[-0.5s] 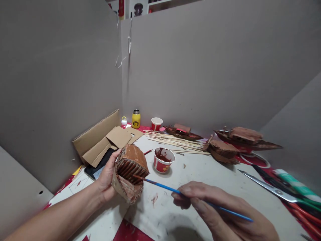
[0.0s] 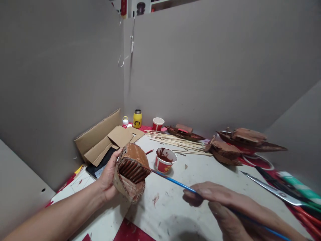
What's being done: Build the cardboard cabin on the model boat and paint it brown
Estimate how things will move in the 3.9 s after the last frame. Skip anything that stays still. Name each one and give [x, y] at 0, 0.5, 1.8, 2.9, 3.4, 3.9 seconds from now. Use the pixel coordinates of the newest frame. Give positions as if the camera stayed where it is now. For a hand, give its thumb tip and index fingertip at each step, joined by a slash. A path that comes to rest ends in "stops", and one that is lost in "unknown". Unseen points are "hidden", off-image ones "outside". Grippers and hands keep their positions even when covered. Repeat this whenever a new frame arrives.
blue paintbrush: [202, 197] [211, 199] [182, 156] [204, 169] [205, 178] [190, 192]

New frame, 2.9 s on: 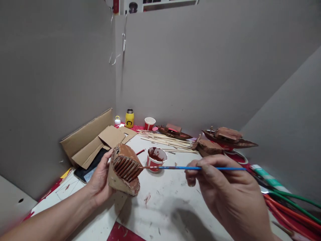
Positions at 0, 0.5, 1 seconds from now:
blue paintbrush: [191, 168] [191, 178] [177, 192]
right hand: [203, 162]/[200, 166] [191, 175]/[190, 175] [176, 190]/[175, 189]

